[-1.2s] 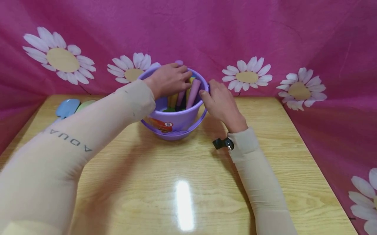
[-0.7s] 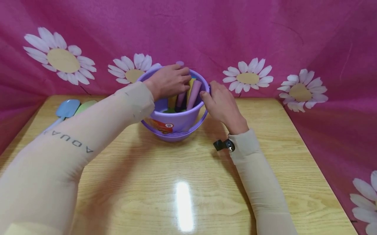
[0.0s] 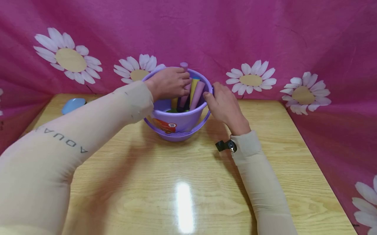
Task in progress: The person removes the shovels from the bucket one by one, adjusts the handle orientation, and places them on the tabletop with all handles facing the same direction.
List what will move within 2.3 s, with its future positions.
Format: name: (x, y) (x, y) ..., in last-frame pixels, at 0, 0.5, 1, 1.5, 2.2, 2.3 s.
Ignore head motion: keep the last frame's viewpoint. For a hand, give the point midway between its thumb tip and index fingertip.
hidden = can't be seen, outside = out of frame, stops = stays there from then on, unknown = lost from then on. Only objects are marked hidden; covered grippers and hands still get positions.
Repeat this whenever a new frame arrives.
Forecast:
broad green shovel with yellow handle: (174, 106) (173, 108) (173, 110) (172, 108) (169, 95) hidden
left hand: (186, 91) (186, 97) (181, 103) (175, 104) (161, 85) unknown

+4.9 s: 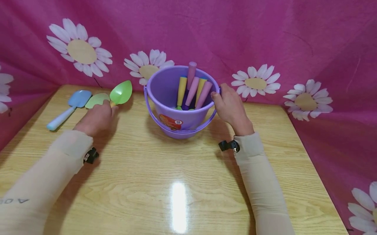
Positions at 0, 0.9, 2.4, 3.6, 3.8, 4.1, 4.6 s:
broad green shovel with yellow handle: (114, 102) (114, 110) (114, 111) (108, 132) stops
narrow green shovel with yellow handle: (181, 97) (181, 97) (181, 97) (181, 97) (181, 97) (181, 97) (180, 107)
left hand: (119, 111) (116, 111) (119, 120) (146, 72) (160, 73) (175, 81) (189, 98)

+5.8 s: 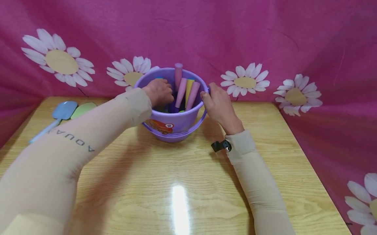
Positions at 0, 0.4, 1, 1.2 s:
narrow green shovel with yellow handle: (164, 110) (164, 109) (160, 101) hidden
left hand: (168, 103) (169, 103) (157, 95) unknown

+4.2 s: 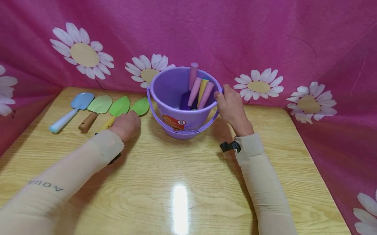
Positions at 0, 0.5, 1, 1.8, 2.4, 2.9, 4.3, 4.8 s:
left hand: (139, 123) (140, 123) (136, 112) (158, 85) (161, 93) (158, 90) stops

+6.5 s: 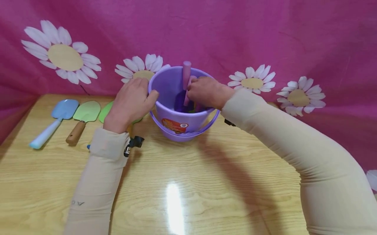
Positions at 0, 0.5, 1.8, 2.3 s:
purple shovel with pink handle: (197, 106) (198, 109) (203, 100) hidden
right hand: (194, 108) (201, 106) (213, 95) unknown

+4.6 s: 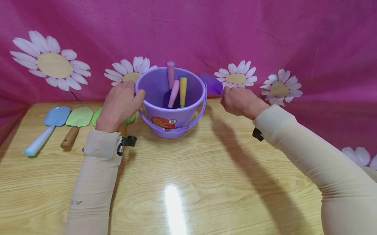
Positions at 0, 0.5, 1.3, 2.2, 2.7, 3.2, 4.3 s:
purple shovel with pink handle: (220, 91) (210, 110) (206, 118) (202, 121) (205, 124) stops
right hand: (226, 99) (214, 116) (208, 124) (203, 128) (213, 114) (219, 81) (187, 96)

